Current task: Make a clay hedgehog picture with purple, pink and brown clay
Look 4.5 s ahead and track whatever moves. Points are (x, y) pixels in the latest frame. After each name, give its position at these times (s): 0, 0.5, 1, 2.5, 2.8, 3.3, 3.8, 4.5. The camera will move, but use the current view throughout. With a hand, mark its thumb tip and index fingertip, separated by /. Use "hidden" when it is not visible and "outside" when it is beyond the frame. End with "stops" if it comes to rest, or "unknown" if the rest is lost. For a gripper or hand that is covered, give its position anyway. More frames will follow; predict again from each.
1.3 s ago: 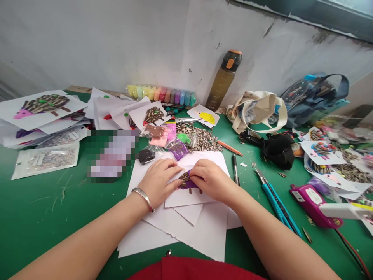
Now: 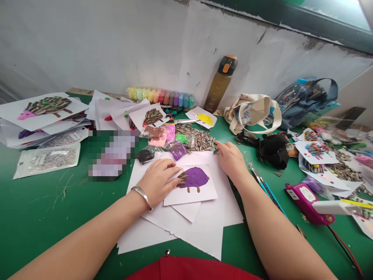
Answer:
striped sunflower seed: (215, 145) (197, 168) (188, 179) (187, 178) (184, 180) (186, 179) (184, 180) (188, 179)
right hand: (223, 150)/(216, 149) (202, 165)/(196, 165) (193, 178)/(189, 183) (192, 180)/(190, 187) (190, 180)/(185, 186) (192, 179)/(187, 184) (190, 181)/(186, 186) (193, 177)/(190, 183)

